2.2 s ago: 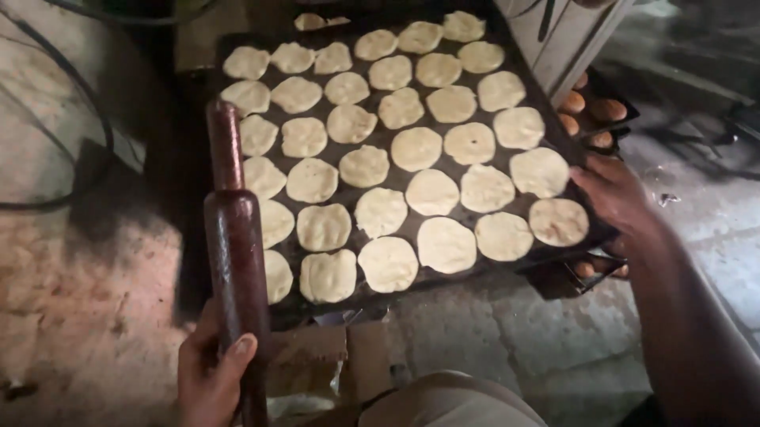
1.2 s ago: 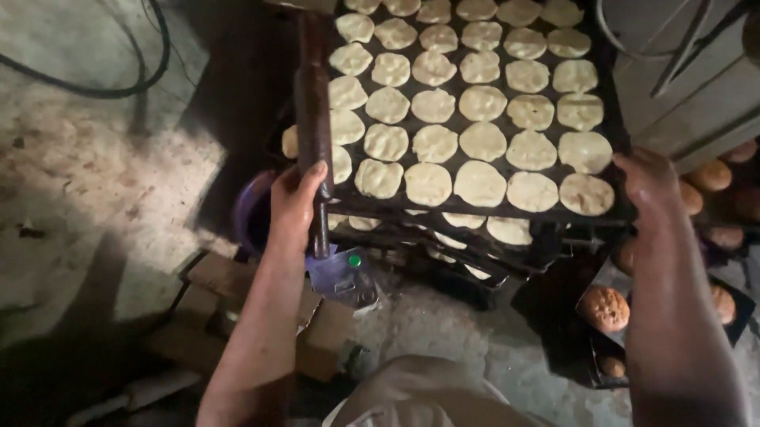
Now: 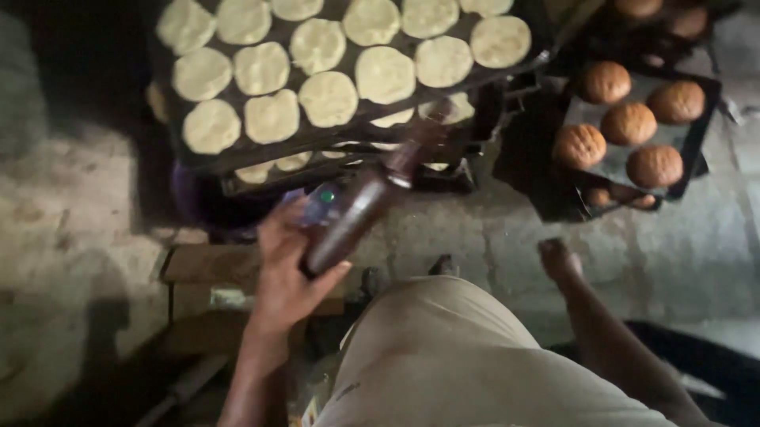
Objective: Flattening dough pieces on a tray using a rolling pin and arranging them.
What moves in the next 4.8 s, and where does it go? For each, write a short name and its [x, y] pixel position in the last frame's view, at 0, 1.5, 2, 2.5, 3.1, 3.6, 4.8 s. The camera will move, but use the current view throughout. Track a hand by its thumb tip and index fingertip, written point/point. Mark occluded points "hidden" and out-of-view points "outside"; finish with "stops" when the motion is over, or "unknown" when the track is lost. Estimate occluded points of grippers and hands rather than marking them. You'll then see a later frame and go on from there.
dark wooden rolling pin: [350, 219] hidden hidden [343, 255] [336, 270] [342, 276] [463, 261]
stained metal baking tray: hidden [458, 121] [477, 108] [524, 208] [537, 285] [526, 243] [563, 304]
right hand: [544, 249]/[544, 243] [471, 175]/[454, 174] [479, 155]/[472, 152] [501, 207]/[499, 220] [518, 327]/[532, 336] [498, 300]/[508, 297] [585, 403]/[603, 395]

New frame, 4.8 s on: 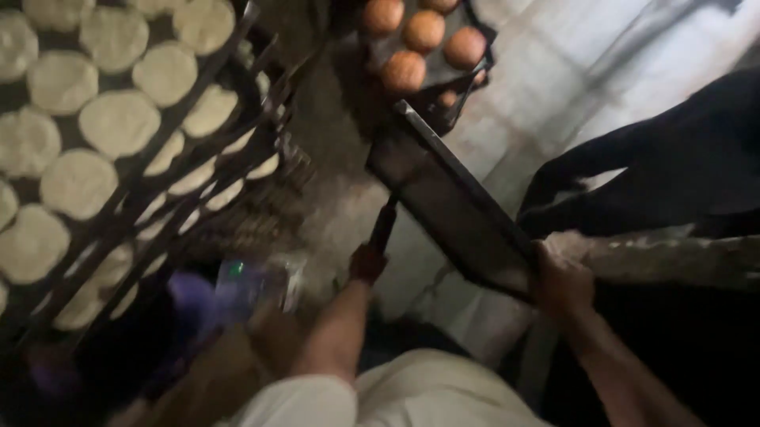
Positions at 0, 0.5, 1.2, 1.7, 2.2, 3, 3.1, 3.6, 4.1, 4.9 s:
dark wooden rolling pin: [380, 235] [370, 258] [572, 327] [576, 372] [625, 398] outside outside outside outside outside
stained metal baking tray: [457, 208] [472, 216] outside outside outside outside outside outside outside outside
left hand: [384, 260]/[371, 259] [360, 286]/[351, 280] [534, 325]/[544, 297] [540, 373]/[543, 342] [592, 417]/[591, 378] outside outside outside outside outside
right hand: [524, 265]/[530, 249] [594, 283]/[594, 273] outside outside outside outside outside outside outside outside

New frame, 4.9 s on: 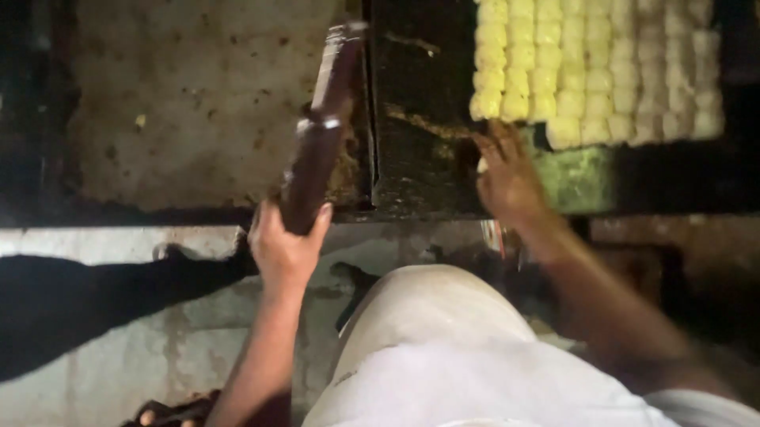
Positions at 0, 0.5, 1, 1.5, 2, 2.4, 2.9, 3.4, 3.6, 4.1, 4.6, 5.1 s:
dark wooden rolling pin: [311, 172] [384, 142] [500, 168] [518, 194] [363, 192] [202, 146] [201, 153] [232, 155] [289, 154] [461, 148] [512, 155] [438, 228]
pale dough piece: [489, 166] [527, 184] [547, 177] [547, 177] [517, 177] [357, 164] [337, 177] stops
pale dough piece: hidden hidden hidden hidden hidden [509, 130] [509, 130] [528, 128] [558, 132] [526, 184] [532, 180] [524, 188]
left hand: [332, 208]/[296, 204] [382, 185]/[342, 180] [464, 197]/[457, 151] [485, 203]/[489, 150] [330, 218]/[319, 173] [202, 189]/[156, 164] [197, 193]/[159, 167] [232, 189]/[199, 166] [278, 188]/[243, 161] [437, 178]/[420, 137] [491, 169]/[476, 128] [395, 249]/[403, 200]
right hand: [485, 179]/[481, 139] [524, 191]/[534, 157] [589, 196]/[593, 179] [615, 172]/[615, 175] [522, 186]/[530, 175] [405, 157]/[403, 138] [350, 161]/[337, 130] [515, 157]/[519, 134] [564, 139]/[556, 130] [509, 227]/[525, 175] [626, 135]/[623, 144] [538, 177]/[540, 170]

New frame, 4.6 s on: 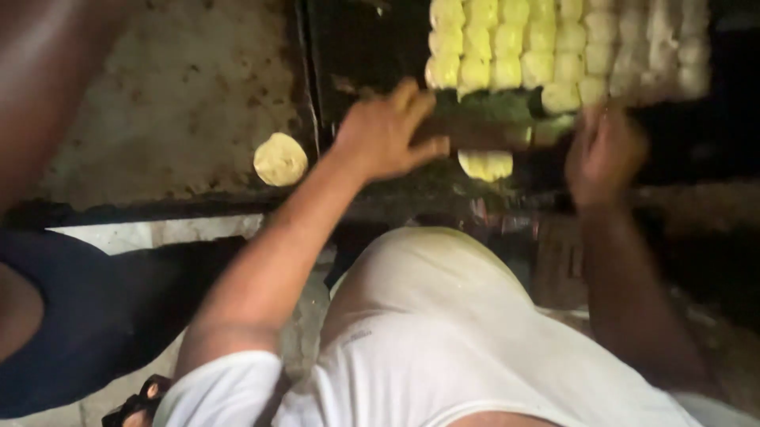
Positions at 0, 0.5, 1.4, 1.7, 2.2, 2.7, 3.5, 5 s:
dark wooden rolling pin: [465, 133] [378, 222] [222, 242] [223, 212] [300, 153] [444, 156] [391, 222] [226, 169]
pale dough piece: [484, 161] [481, 167] [270, 115] stops
pale dough piece: hidden hidden hidden [433, 110] [493, 147] [491, 166] [491, 167] [253, 63]
left hand: [439, 152]/[425, 105] [336, 245]/[339, 194] [212, 274]/[174, 242] [220, 244]/[181, 217] [283, 185]/[247, 150] [409, 177]/[399, 126] [343, 235]/[343, 186] [222, 210]/[178, 183]
right hand: [587, 106]/[586, 115] [496, 155]/[499, 146] [299, 149]/[271, 126] [419, 131]/[415, 111] [484, 161]/[492, 125] [532, 173]/[537, 167] [486, 158]/[484, 141] [420, 144]/[416, 106]

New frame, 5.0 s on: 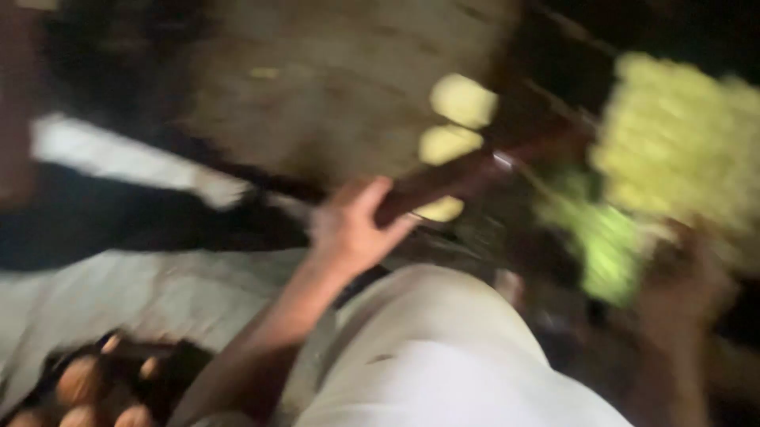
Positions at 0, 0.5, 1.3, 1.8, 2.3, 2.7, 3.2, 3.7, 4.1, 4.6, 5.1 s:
dark wooden rolling pin: [437, 185] [569, 229] [548, 292] [416, 233] [350, 210] [339, 183] [467, 209] [570, 236] [609, 223] [524, 284] [384, 231]
pale dough piece: [657, 234] [605, 258] [605, 253] [537, 203] [464, 56] stops
pale dough piece: hidden hidden hidden hidden hidden hidden [660, 239] [633, 265] [633, 265] [598, 260] [489, 57]
left hand: [412, 217]/[388, 180] [535, 248]/[544, 204] [498, 285]/[537, 256] [376, 259]/[369, 210] [318, 237]/[300, 194] [322, 214]/[294, 180] [436, 238]/[422, 195] [537, 252]/[544, 206] [588, 230]/[580, 188] [478, 278]/[513, 242] [353, 251]/[343, 204]
right hand: [556, 222]/[567, 189] [627, 299]/[637, 282] [618, 259]/[633, 246] [563, 199]/[557, 186] [490, 64]/[471, 55] [522, 163]/[515, 142] [636, 239]/[668, 214] [598, 307]/[606, 294] [715, 252]/[709, 256] [612, 263]/[612, 244] [510, 64]/[514, 49]

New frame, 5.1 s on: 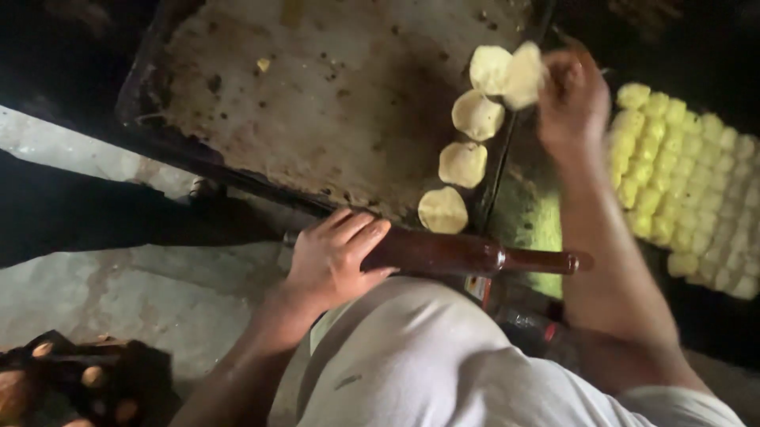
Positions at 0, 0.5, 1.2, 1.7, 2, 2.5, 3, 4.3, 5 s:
dark wooden rolling pin: [427, 253] [374, 206] [522, 213] [606, 273] [605, 252] [556, 302] [410, 208] [349, 189] [543, 223]
pale dough piece: [524, 75] [503, 26] [503, 26] [503, 26] [503, 26] [503, 26] [503, 26] [503, 26] hidden
pale dough piece: hidden hidden [613, 259] [635, 272] [635, 272] [609, 271] [599, 258] hidden hidden
left hand: [390, 271]/[386, 223] [347, 236]/[326, 193] [487, 242]/[482, 197] [571, 270]/[582, 228] [587, 264]/[589, 217] [510, 297]/[537, 259] [377, 234]/[357, 189] [329, 220]/[299, 189] [508, 253]/[497, 215]
right hand: [542, 85]/[548, 69] [683, 99]/[679, 92] [614, 280]/[630, 254] [680, 309]/[679, 302] [686, 283]/[684, 281] [615, 271]/[625, 264] [603, 247]/[625, 224] [690, 116]/[702, 104] [617, 291]/[635, 264]

